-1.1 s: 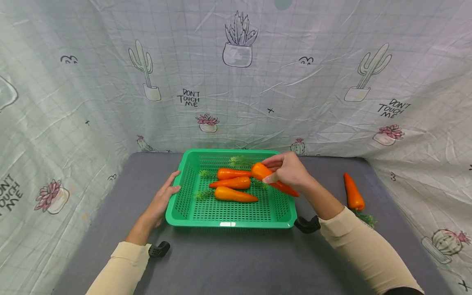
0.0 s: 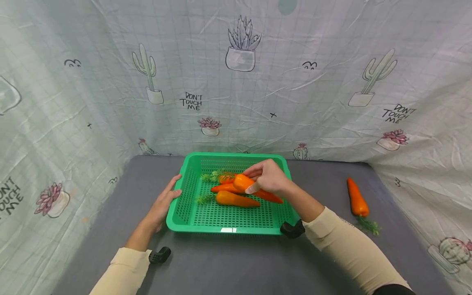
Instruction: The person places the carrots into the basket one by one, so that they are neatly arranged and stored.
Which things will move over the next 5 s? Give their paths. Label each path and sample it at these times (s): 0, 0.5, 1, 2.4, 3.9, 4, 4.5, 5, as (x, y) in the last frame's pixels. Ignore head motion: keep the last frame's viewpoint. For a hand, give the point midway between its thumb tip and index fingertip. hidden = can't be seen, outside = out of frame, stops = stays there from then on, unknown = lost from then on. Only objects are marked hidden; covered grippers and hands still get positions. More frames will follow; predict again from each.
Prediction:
orange toy carrot: (255, 188) (253, 188) (248, 191) (236, 199) (235, 206) (235, 206) (236, 211) (237, 210)
right hand: (243, 185) (241, 184) (236, 189) (225, 196) (224, 206) (225, 208) (231, 210) (230, 193)

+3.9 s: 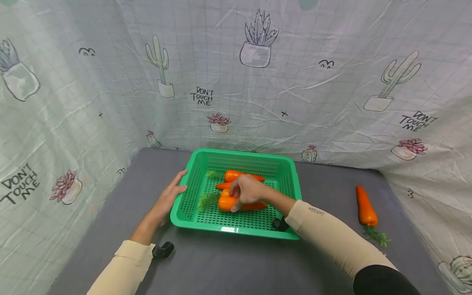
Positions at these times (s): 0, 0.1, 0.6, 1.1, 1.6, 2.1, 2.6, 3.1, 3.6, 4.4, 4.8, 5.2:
right hand: (229, 205) (230, 207) (236, 209) (236, 191) (261, 173) (289, 161) (313, 159) (341, 163) (357, 175) (366, 195) (368, 199) (363, 206)

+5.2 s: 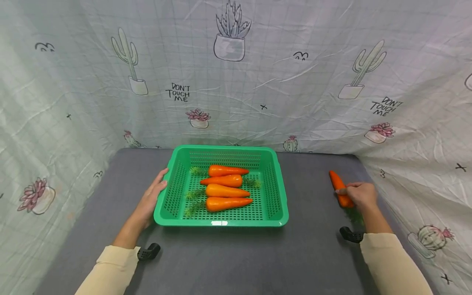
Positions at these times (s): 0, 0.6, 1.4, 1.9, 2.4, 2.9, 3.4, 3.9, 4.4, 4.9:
orange toy carrot: (341, 190) (339, 190) (329, 187) (324, 183) (318, 181) (311, 181) (299, 183) (292, 185) (283, 187) (272, 190)
right hand: (340, 191) (337, 192) (326, 187) (319, 184) (315, 182) (308, 182) (298, 183) (291, 184) (284, 186) (277, 188)

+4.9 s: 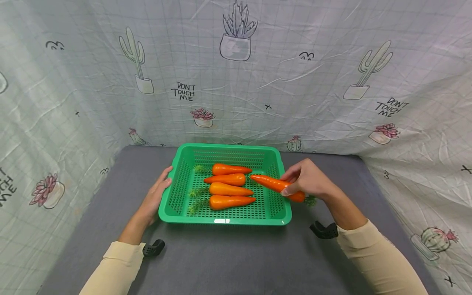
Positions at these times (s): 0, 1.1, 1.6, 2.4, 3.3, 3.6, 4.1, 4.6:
orange toy carrot: (279, 188) (259, 194) (251, 198) (244, 204) (241, 208) (240, 211) stops
right hand: (280, 188) (259, 196) (251, 198) (243, 205) (241, 209) (239, 212) stops

